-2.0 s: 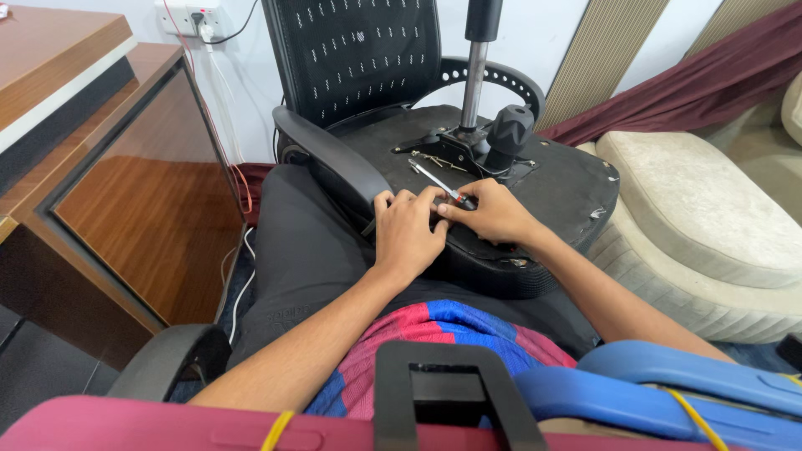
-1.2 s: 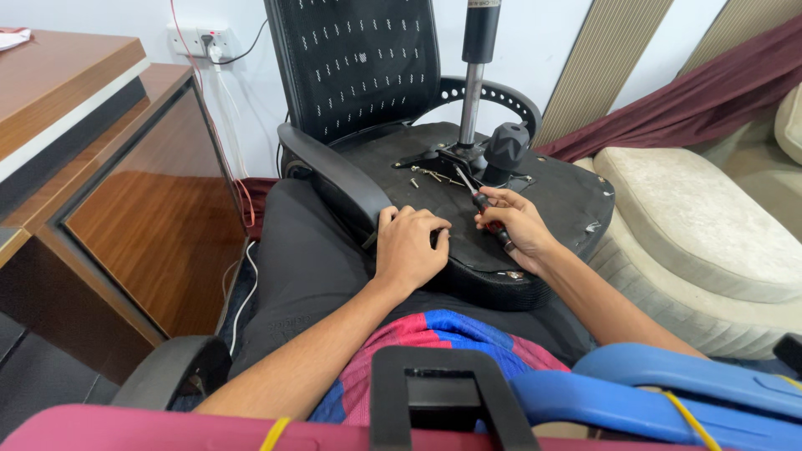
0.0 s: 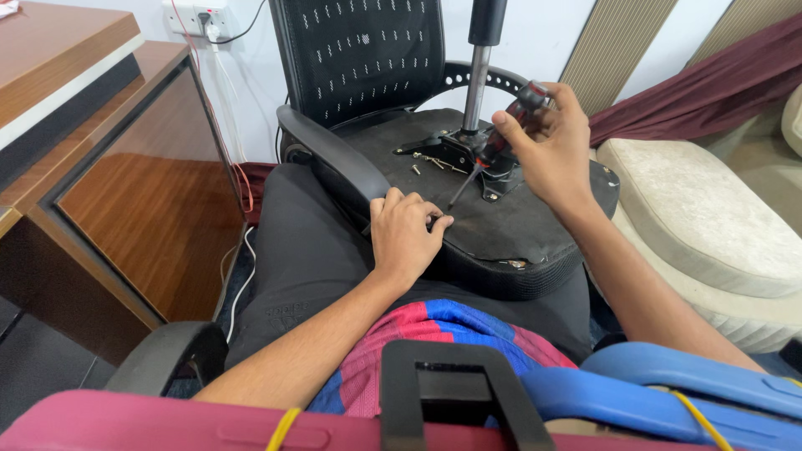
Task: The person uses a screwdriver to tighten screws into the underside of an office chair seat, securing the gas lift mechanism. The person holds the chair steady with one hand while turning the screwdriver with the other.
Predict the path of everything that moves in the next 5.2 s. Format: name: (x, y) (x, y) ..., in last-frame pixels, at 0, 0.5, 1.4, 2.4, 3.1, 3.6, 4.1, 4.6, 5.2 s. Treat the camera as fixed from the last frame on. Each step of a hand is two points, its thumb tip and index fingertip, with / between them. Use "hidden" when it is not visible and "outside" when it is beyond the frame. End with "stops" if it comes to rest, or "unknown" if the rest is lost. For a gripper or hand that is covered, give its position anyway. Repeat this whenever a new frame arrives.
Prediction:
red and black screwdriver: (493, 147) (484, 151) (472, 154) (479, 156) stops
right hand: (496, 115)/(524, 96) (481, 128)/(508, 100) (464, 132)/(485, 93) (489, 117)/(494, 85) (489, 126)/(489, 105) (491, 109)/(491, 91) (507, 106)/(503, 94) (508, 106)/(507, 90) (493, 104)/(487, 96)

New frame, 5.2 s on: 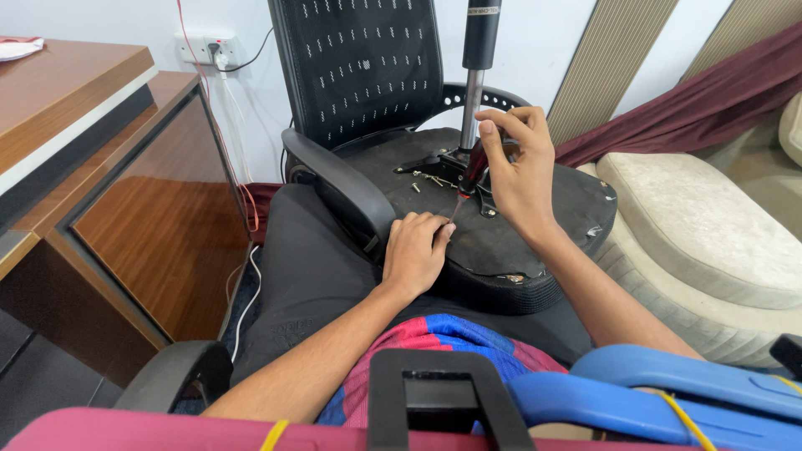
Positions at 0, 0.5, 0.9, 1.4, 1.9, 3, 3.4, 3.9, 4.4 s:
right hand: (482, 122)/(476, 115) (491, 122)/(483, 107) (494, 121)/(478, 122) (491, 121)/(490, 107) (486, 122)/(480, 114) (491, 125)/(487, 109) (487, 123)/(481, 118) (497, 124)/(491, 107) (493, 126)/(487, 110)

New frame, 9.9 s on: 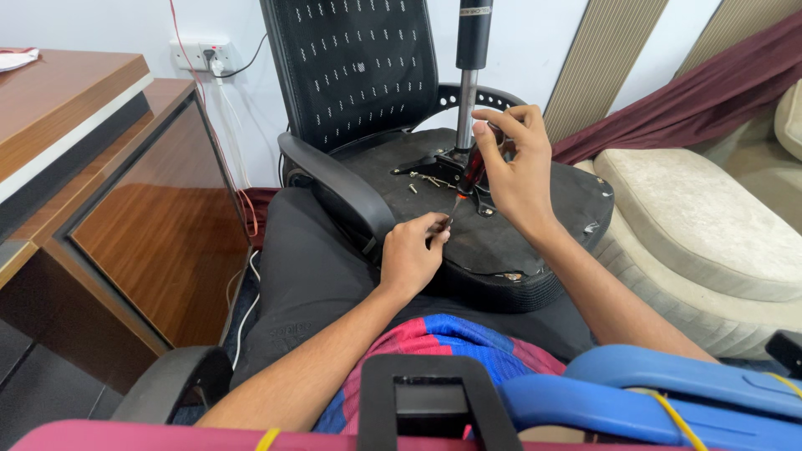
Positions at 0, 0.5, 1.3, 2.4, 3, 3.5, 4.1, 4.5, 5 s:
right hand: (477, 126)/(475, 114) (493, 127)/(480, 115) (496, 126)/(481, 112) (488, 119)/(479, 121) (496, 129)/(484, 116) (479, 128)/(477, 113) (490, 127)/(485, 119) (486, 126)/(487, 101) (474, 127)/(473, 112)

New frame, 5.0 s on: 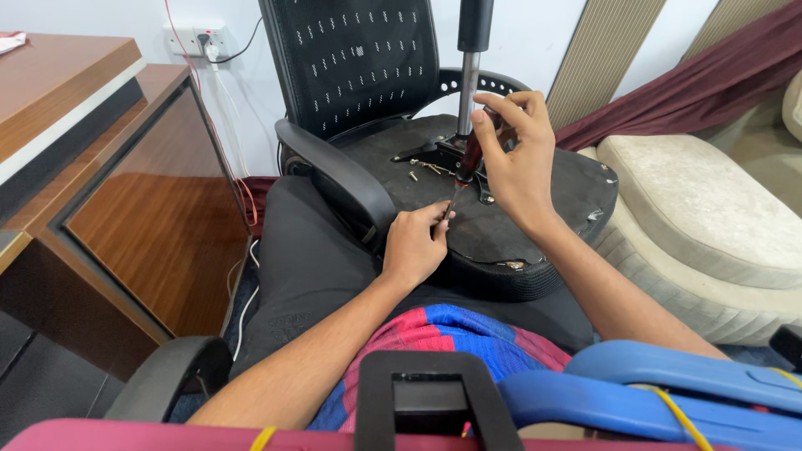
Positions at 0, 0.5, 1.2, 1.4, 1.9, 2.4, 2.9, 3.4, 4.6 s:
red and black screwdriver: (470, 162) (468, 163) (471, 162) (473, 160) (473, 161) (473, 161) (476, 161) (475, 162) (423, 166)
left hand: (443, 224)/(452, 205) (447, 222)/(450, 208) (443, 224)/(449, 205) (443, 225)/(449, 204) (443, 223)/(451, 204) (448, 222)/(449, 206) (446, 221)/(450, 204) (446, 221)/(449, 205) (411, 205)/(417, 210)
right hand: (476, 114)/(476, 98) (476, 123)/(474, 104) (481, 116)/(480, 101) (483, 113)/(482, 92) (484, 118)/(481, 104) (495, 120)/(482, 103) (496, 117)/(488, 94) (484, 119)/(491, 84) (437, 177)/(442, 167)

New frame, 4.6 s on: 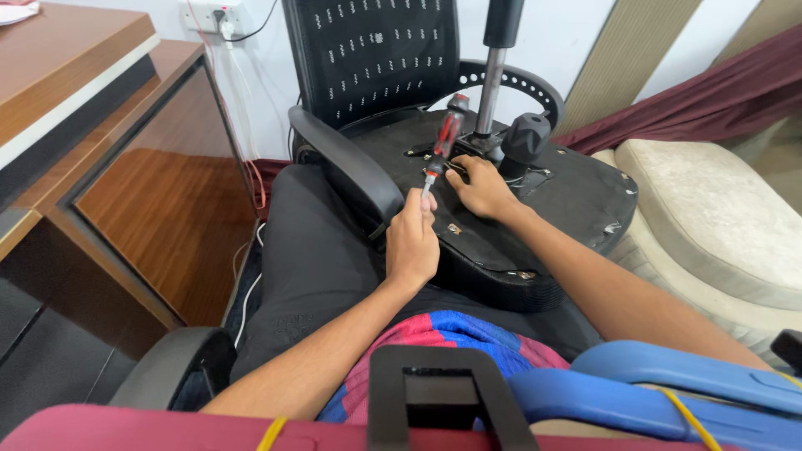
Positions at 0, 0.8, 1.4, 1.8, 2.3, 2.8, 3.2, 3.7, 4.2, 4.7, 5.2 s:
red and black screwdriver: (437, 160) (465, 188) (457, 187) (441, 181) (473, 202) (509, 213) (517, 214) (519, 212) (516, 208) (511, 202) (490, 199)
black chair seat with gas lift: (495, 195) (495, 195) (495, 195) (495, 195) (495, 195) (495, 195) (493, 192) (494, 192) (506, 193) (519, 199) (515, 199)
left hand: (424, 200)/(429, 205) (441, 209)/(440, 228) (437, 204)/(438, 221) (430, 201)/(435, 210) (460, 218)/(456, 220) (445, 226)/(437, 240) (425, 220)/(415, 250) (424, 215)/(433, 231) (453, 220)/(461, 238) (485, 236)/(491, 255) (479, 232)/(496, 258)
right hand: (449, 172)/(455, 163) (465, 195)/(460, 176) (467, 192)/(472, 193) (501, 175)/(483, 186) (494, 164)/(469, 184) (501, 174)/(504, 191) (500, 172)/(512, 191) (501, 171)/(514, 190) (497, 170)/(509, 188) (498, 167)/(505, 183) (492, 185)/(485, 183)

